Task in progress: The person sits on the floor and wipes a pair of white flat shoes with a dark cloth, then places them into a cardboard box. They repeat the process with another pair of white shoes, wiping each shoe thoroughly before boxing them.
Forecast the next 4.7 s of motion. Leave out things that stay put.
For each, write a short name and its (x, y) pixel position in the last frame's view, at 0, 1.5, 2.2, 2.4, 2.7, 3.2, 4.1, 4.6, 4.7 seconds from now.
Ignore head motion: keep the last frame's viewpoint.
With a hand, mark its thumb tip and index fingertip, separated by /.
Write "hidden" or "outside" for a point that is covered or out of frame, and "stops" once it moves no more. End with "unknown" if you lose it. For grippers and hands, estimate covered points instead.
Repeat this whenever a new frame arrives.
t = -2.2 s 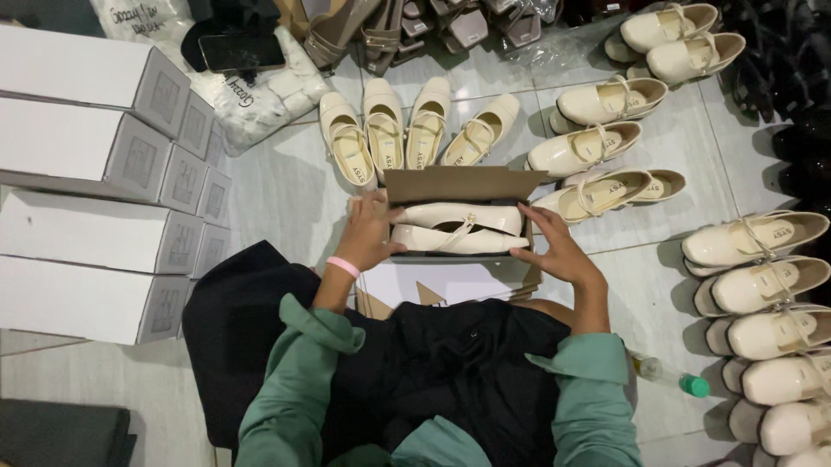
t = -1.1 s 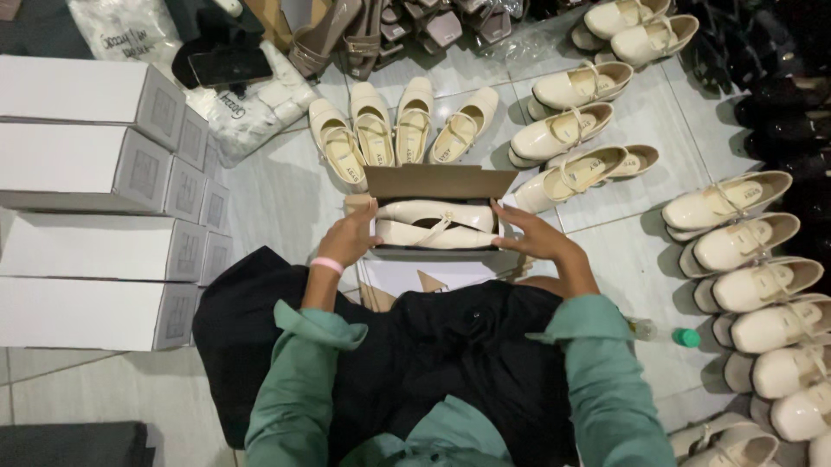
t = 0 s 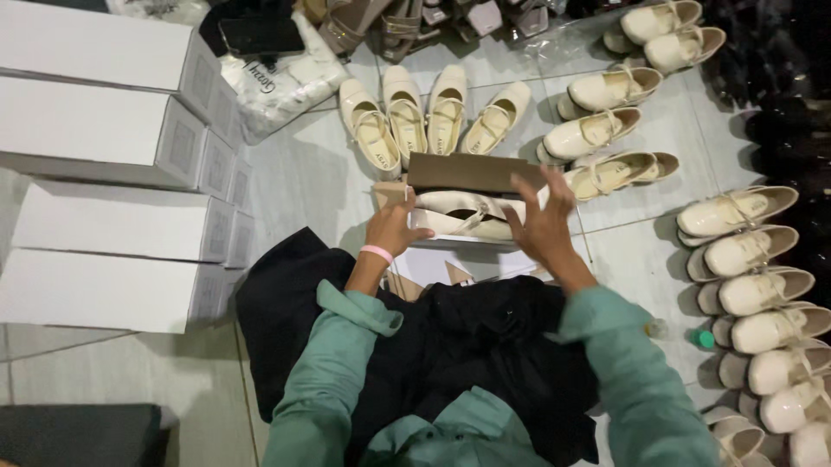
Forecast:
white cardboard shoe box: (473, 210) (476, 219) (474, 220) (460, 214) (432, 221) (161, 175) (106, 183) stops
left hand: (433, 233)/(412, 185) (429, 240)/(452, 228) (434, 252)/(447, 236) (432, 261)/(432, 246) (454, 256)/(413, 235) (117, 191)/(118, 184) outside outside outside
right hand: (501, 204)/(514, 177) (507, 249)/(480, 228) (504, 249)/(479, 229) (496, 237)/(485, 195) (457, 251)/(472, 186) (495, 180)/(506, 157) outside outside outside

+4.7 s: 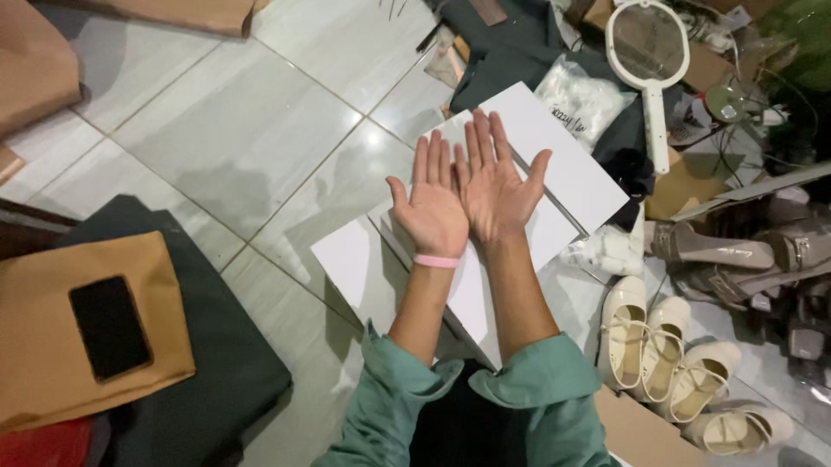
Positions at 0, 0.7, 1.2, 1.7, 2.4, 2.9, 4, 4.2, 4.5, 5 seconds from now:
left hand: (387, 180)/(425, 142) outside outside outside outside outside outside outside outside outside
right hand: (554, 154)/(494, 121) (614, 301)/(561, 276) outside outside outside outside outside outside outside outside

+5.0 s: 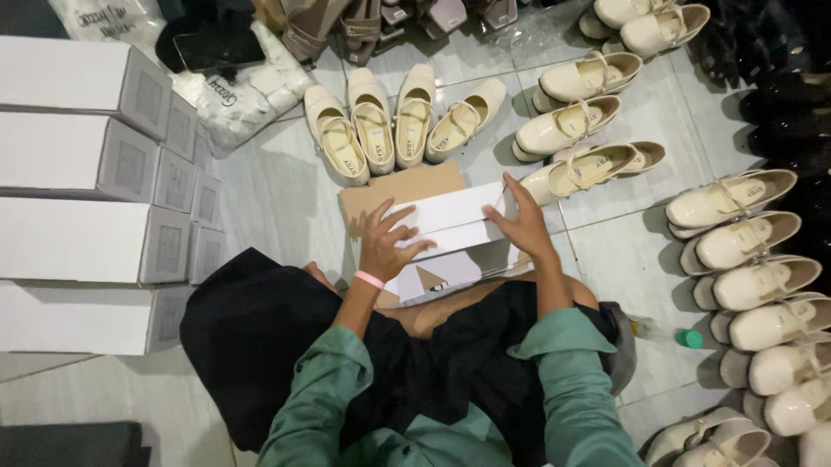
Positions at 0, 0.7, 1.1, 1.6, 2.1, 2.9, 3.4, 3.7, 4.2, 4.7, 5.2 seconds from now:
white cardboard shoe box: (452, 227) (435, 209) (442, 225) (464, 225) stops
dark gray cloth: (621, 344) (621, 344) (621, 344) (606, 352) (617, 367) (583, 336) (588, 327) (613, 342) (607, 366) (620, 432) (636, 423)
left hand: (423, 232)/(408, 234) (349, 209)/(348, 190) (363, 203)/(359, 200) (455, 249)/(450, 242) (626, 351)/(632, 329) (561, 316)/(569, 297) (572, 291)/(570, 267) (589, 298)/(586, 270) (585, 297)/(594, 287) (601, 349)/(628, 338) (618, 391)/(626, 379)
right hand: (488, 208)/(506, 174) (499, 237)/(528, 213) (496, 262)/(517, 218) (608, 375)/(602, 372) (601, 427)/(607, 410) (638, 379)/(636, 376) (610, 397)/(626, 378) (660, 433)/(661, 408) outside/(620, 446) outside/(663, 465) (703, 401)/(708, 391)

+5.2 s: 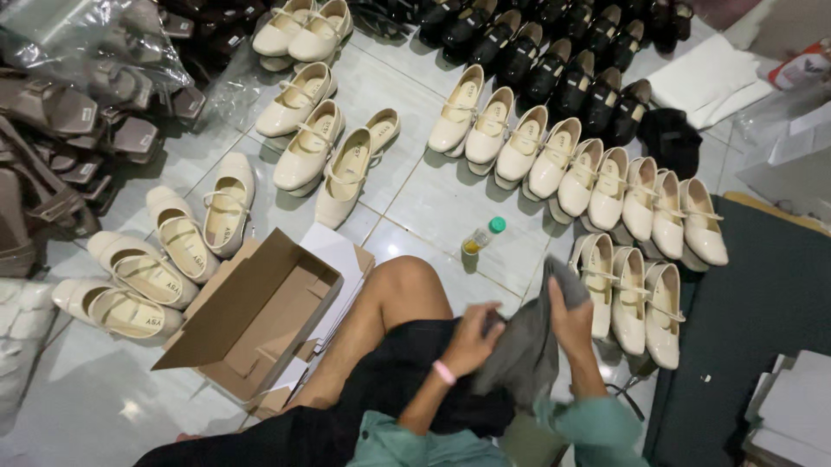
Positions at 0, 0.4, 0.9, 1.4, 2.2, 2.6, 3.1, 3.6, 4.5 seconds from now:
dark gray cloth: (530, 335) (509, 274) (513, 334) (511, 363) (499, 285) (511, 308) (525, 348) (531, 341) (487, 357)
left hand: (500, 324)/(500, 308) (428, 328)/(429, 320) (542, 383)/(553, 330) (498, 357)/(486, 326) (480, 307)/(466, 289) (503, 326)/(500, 291) (526, 380)/(526, 351) (491, 388)/(497, 361) (491, 314)/(470, 280)
right hand: (548, 283)/(549, 270) (506, 237)/(533, 222) (537, 390)/(543, 375) (547, 420)/(534, 400) (506, 254)/(519, 250) (543, 359)/(551, 353) (554, 385)/(559, 364) (608, 368)/(592, 346) (509, 313)/(499, 291)

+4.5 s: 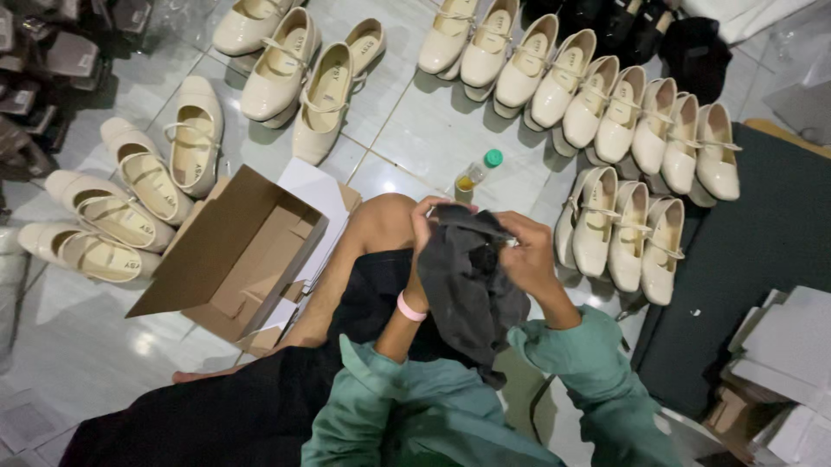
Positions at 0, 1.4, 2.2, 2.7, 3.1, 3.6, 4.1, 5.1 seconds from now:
dark gray cloth: (467, 285) (549, 268) (509, 276) (527, 279) (508, 301) (515, 268) (491, 214) (496, 194)
white flat shoe with strap: (322, 102) (322, 102) (322, 102) (322, 102) (322, 102) (322, 102) (322, 102) (376, 57)
white flat shoe with strap: (362, 47) (362, 47) (362, 47) (362, 47) (362, 47) (362, 47) (362, 47) (334, 8)
small bottle with green cap: (478, 171) (478, 171) (478, 171) (478, 171) (478, 171) (478, 171) (478, 171) (487, 140)
left hand: (472, 242)/(449, 206) (503, 271)/(503, 253) (489, 207)/(488, 205) (507, 220)/(499, 219) (524, 255)/(525, 251) (468, 237)/(465, 228) (352, 141)/(300, 111) (379, 124)/(349, 89)
right hand: (492, 239)/(482, 216) (718, 302)/(772, 256) (553, 315)/(527, 298) (536, 321)/(536, 283) (527, 355)/(515, 293) (529, 240)/(534, 234) (478, 178)/(502, 158) (488, 146)/(499, 155)

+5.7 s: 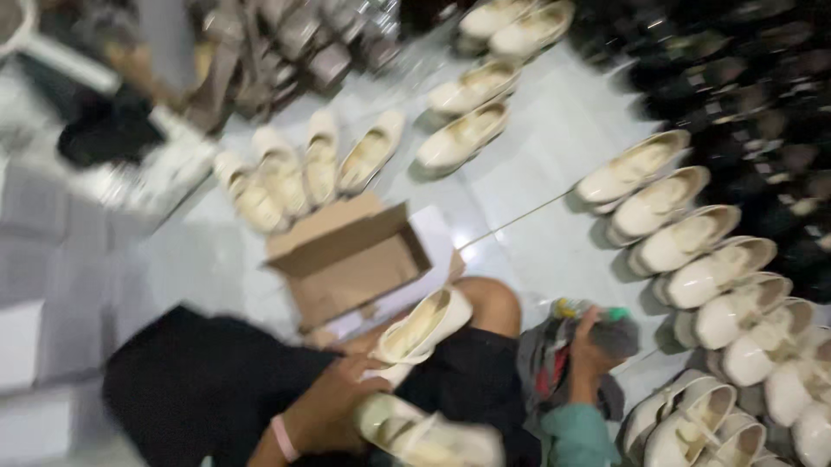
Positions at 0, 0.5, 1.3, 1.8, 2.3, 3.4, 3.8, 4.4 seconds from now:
dark gray cloth: (571, 357) (559, 346) (579, 333) (586, 340) (468, 411) (455, 415) (436, 417) (443, 373)
white flat shoe with strap: (428, 435) (317, 415) (309, 331) (264, 399) (336, 384) (318, 384) (343, 421) (348, 429)
white flat shoe with strap: (418, 332) (370, 353) (404, 345) stops
small bottle with green cap: (588, 311) (579, 322) (572, 309) (523, 297) stops
left hand: (373, 435)/(389, 384) (294, 434)/(293, 365) (258, 318)/(308, 313) (314, 395)/(303, 364) (349, 307)/(349, 271) (335, 301)/(343, 279) (381, 330)/(399, 322) (390, 339)/(410, 328)
right hand: (594, 307)/(605, 316) (584, 332)/(619, 320) (637, 294)/(643, 299) (584, 303)/(603, 304) (399, 453)/(414, 391) (387, 433)/(399, 417) (396, 452)/(410, 415) (449, 408)/(440, 371)

